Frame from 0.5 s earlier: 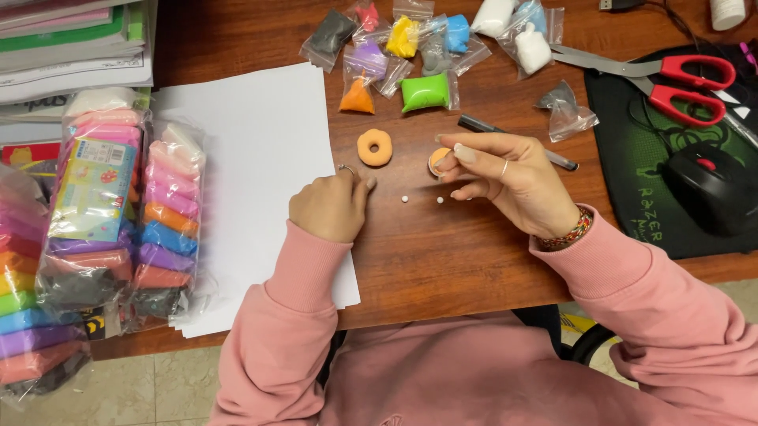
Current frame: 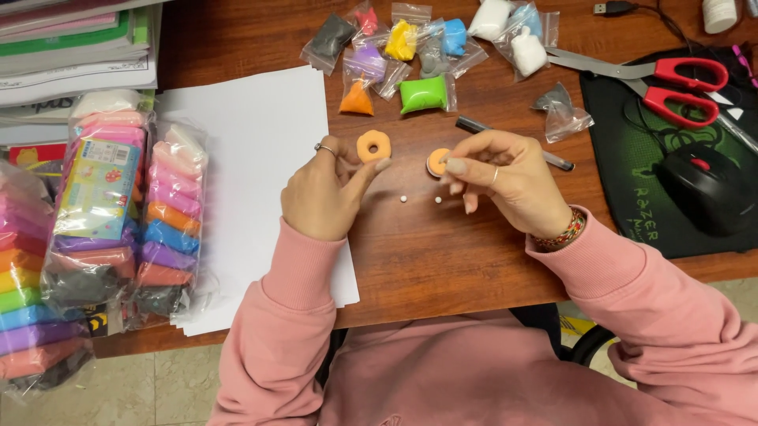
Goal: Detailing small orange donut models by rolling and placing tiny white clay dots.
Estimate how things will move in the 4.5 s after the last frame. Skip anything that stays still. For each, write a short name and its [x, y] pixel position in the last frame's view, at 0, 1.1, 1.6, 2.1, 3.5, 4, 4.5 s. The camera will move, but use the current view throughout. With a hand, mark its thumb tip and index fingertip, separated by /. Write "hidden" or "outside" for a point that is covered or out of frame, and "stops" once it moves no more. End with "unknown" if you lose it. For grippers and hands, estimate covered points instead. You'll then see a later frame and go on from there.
left hand: [385, 166]/[354, 165] [339, 121]/[413, 82] [349, 126]/[418, 90] [345, 127]/[414, 90] [396, 137]/[434, 93] [355, 124]/[426, 88] [355, 124]/[426, 90]
right hand: [451, 163]/[448, 155] [437, 221]/[403, 186] [427, 219]/[395, 187] [434, 231]/[400, 204] [429, 225]/[397, 188] [434, 234]/[401, 204] [429, 217]/[399, 179]

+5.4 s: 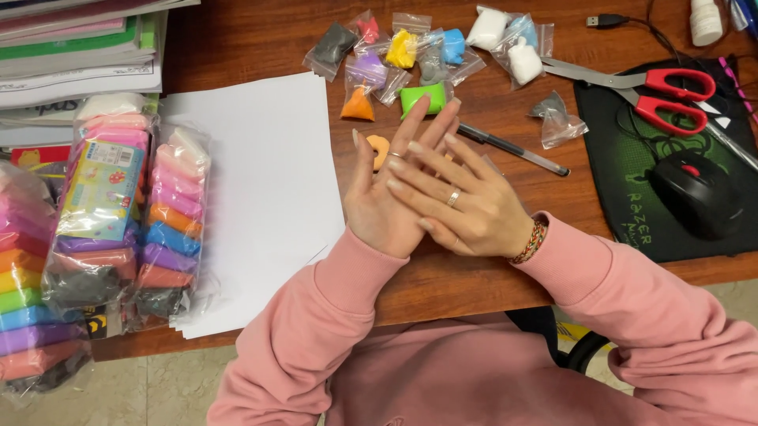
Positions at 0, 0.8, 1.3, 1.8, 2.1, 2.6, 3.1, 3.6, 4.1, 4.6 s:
tiny white clay ball: hidden hidden hidden [410, 190] hidden hidden hidden [436, 157] [455, 151] [489, 203]
left hand: [357, 131]/[425, 100] [356, 133]/[422, 99] [360, 133]/[427, 101] [357, 135]/[423, 100] [356, 136]/[422, 102] [363, 134]/[430, 104] [353, 134]/[419, 99] [366, 143]/[428, 113] [288, 124]/[347, 79] [276, 123]/[339, 75]
right hand: [423, 222]/[394, 188] [438, 233]/[403, 202] [431, 218]/[402, 183] [452, 217]/[415, 187] [442, 243]/[404, 215] [423, 225]/[396, 190] [441, 229]/[408, 195] [439, 171]/[438, 158] [470, 133]/[465, 139] [507, 224]/[504, 225]

